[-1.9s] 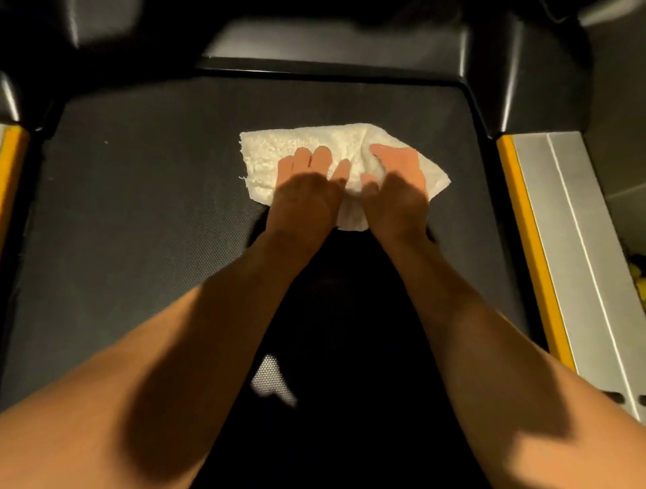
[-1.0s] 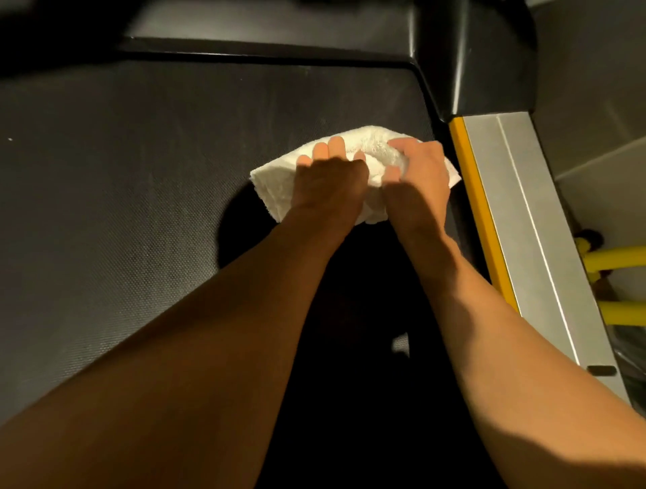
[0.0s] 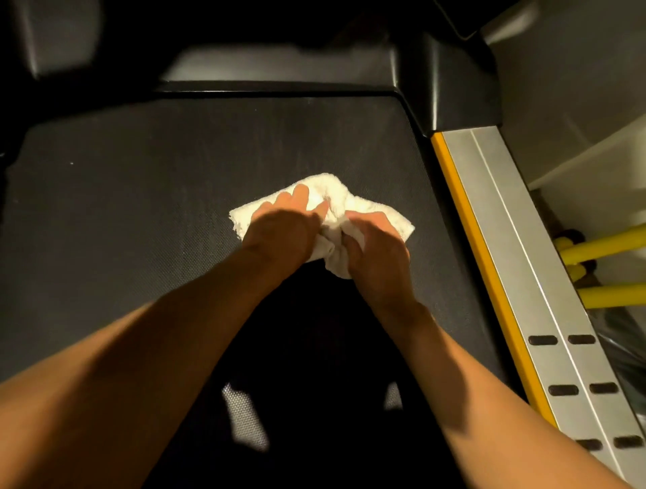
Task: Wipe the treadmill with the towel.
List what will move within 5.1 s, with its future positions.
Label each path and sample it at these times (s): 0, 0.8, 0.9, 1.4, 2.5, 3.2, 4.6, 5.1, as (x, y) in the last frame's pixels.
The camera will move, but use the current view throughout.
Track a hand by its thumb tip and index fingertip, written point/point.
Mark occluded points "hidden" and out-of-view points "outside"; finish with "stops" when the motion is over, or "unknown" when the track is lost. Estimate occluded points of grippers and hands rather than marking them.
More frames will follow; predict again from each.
white towel: (327, 220) (260, 233) (264, 251) (219, 267) (112, 272) (91, 325) (274, 325) (338, 306)
left hand: (308, 229)/(322, 199) (239, 247)/(245, 208) (233, 261)/(248, 226) (188, 304)/(198, 254) (65, 299)/(65, 273) (26, 374)/(22, 353) (241, 328)/(240, 310) (316, 294)/(311, 289)
right hand: (351, 233)/(349, 225) (281, 252)/(280, 227) (294, 266)/(292, 245) (259, 273)/(256, 258) (148, 279)/(123, 240) (125, 324)/(89, 295) (321, 317)/(300, 281) (372, 296)/(369, 266)

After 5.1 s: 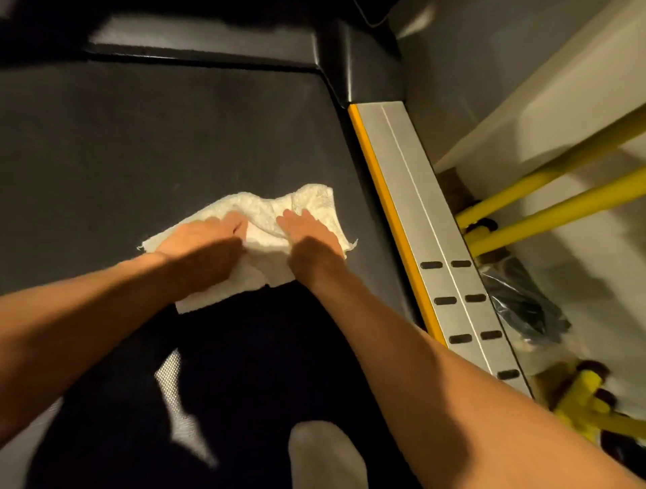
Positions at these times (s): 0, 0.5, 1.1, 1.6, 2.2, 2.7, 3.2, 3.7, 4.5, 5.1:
white towel: (260, 244) (289, 235) (299, 242) (299, 262) (205, 265) (156, 288) (92, 318) (19, 363) (28, 376) (149, 369)
left hand: (238, 231)/(235, 229) (264, 238)/(268, 213) (280, 264)/(278, 241) (275, 279)/(279, 250) (162, 282)/(171, 237) (106, 318)/(116, 267) (44, 353)/(34, 296) outside outside (127, 399)/(137, 358)
right hand: (290, 233)/(289, 212) (324, 249)/(310, 221) (326, 256)/(315, 238) (319, 279)/(317, 251) (234, 280)/(231, 256) (192, 302)/(189, 274) (130, 333)/(131, 307) (52, 371)/(32, 340) (75, 376)/(53, 351) (204, 360)/(178, 325)

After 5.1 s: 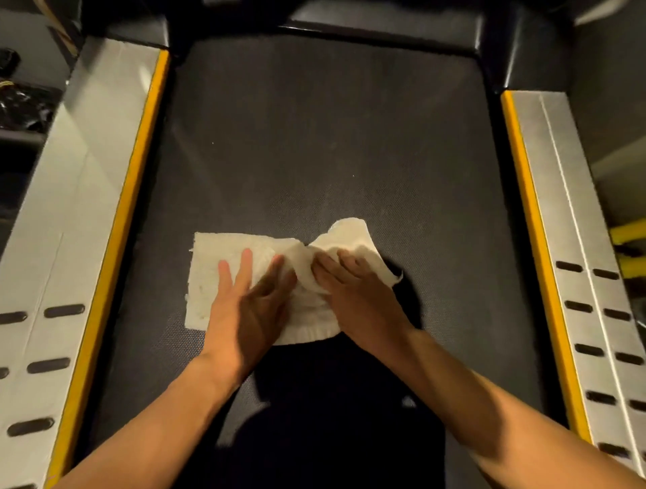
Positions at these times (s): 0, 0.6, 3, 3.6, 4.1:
white towel: (295, 283) (329, 296) (459, 335) (431, 356) (367, 351)
left hand: (281, 298)/(285, 273) (326, 310)/(323, 284) (448, 359)/(468, 335) (386, 373)/(426, 358) (334, 374)/(360, 346)
right hand: (334, 290)/(320, 257) (375, 295)/(351, 265) (478, 360)/(479, 338) (461, 370)/(448, 358) (410, 365)/(393, 336)

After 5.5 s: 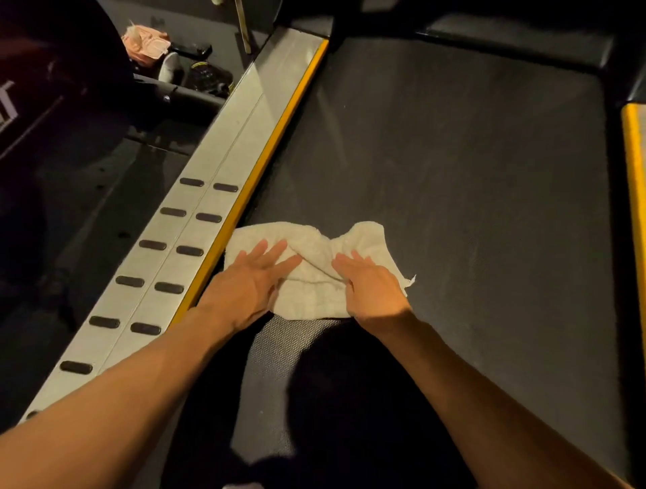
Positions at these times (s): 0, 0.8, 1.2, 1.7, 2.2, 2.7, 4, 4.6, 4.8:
white towel: (314, 271) (288, 307) (295, 320) (316, 317) (354, 310) (379, 335) (488, 367) (527, 379) (532, 395)
left hand: (279, 279)/(296, 247) (257, 332)/(268, 300) (260, 358)/(277, 314) (285, 358)/(311, 299) (354, 322)/(364, 288) (374, 347)/(385, 316) (473, 390)/(499, 356) (532, 409)/(549, 366) (524, 427)/(547, 389)
right hand: (352, 274)/(328, 245) (330, 303)/(316, 298) (330, 327)/(327, 313) (352, 314)/(349, 307) (394, 325)/(391, 316) (419, 347)/(418, 335) (542, 406)/(526, 402) (568, 417)/(577, 403) (594, 428)/(606, 409)

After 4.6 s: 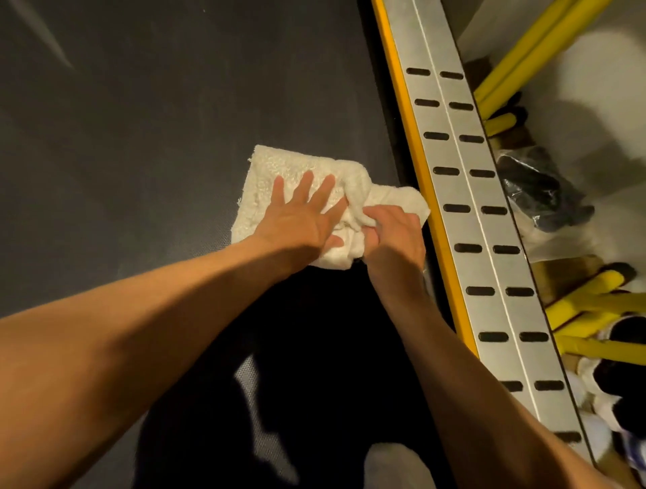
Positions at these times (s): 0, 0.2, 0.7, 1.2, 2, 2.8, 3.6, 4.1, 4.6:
white towel: (329, 210) (336, 221) (311, 240) (258, 255) (170, 296) (56, 326) (31, 350) (36, 363) (88, 366)
left hand: (339, 233)/(345, 192) (335, 249)/(346, 211) (282, 265)/(300, 231) (233, 283)/(248, 242) (127, 330)/(156, 285) (2, 357)/(46, 305) outside/(5, 345) (17, 361)/(23, 359) (68, 368)/(88, 349)
right hand: (362, 223)/(367, 209) (380, 221)/(388, 203) (352, 245)/(348, 224) (305, 251)/(295, 237) (225, 280)/(212, 275) (126, 317)/(96, 311) (70, 310)/(50, 300) (67, 338)/(65, 321) (109, 344)/(112, 327)

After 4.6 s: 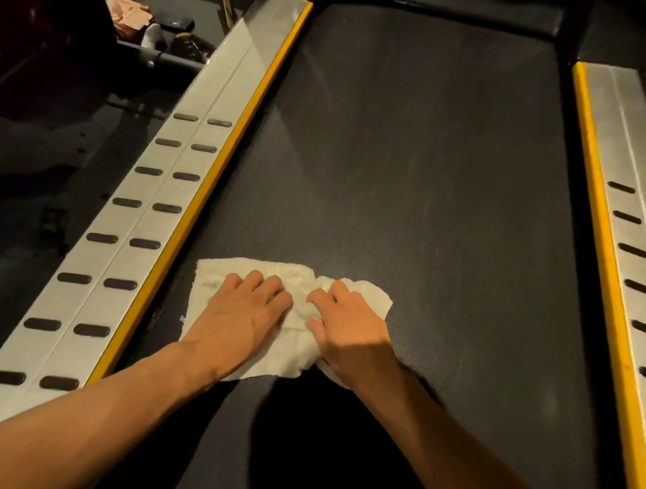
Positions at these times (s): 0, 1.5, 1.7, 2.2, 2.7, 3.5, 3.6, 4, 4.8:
white towel: (286, 320) (425, 371) (439, 356) (477, 380) (490, 390) (399, 388) (396, 404) (346, 389) (240, 363)
left hand: (281, 314)/(282, 308) (398, 384)/(404, 354) (438, 361)/(428, 344) (475, 391)/(458, 371) (477, 406)/(476, 376) (387, 392)/(381, 378) (378, 404)/(373, 390) (323, 390)/(321, 375) (217, 353)/(217, 335)
right hand: (308, 311)/(309, 298) (488, 375)/(468, 367) (495, 365)/(479, 352) (518, 419)/(514, 409) (558, 413)/(549, 397) (458, 420)/(440, 393) (458, 422)/(441, 401) (406, 396)/(386, 374) (281, 361)/(274, 351)

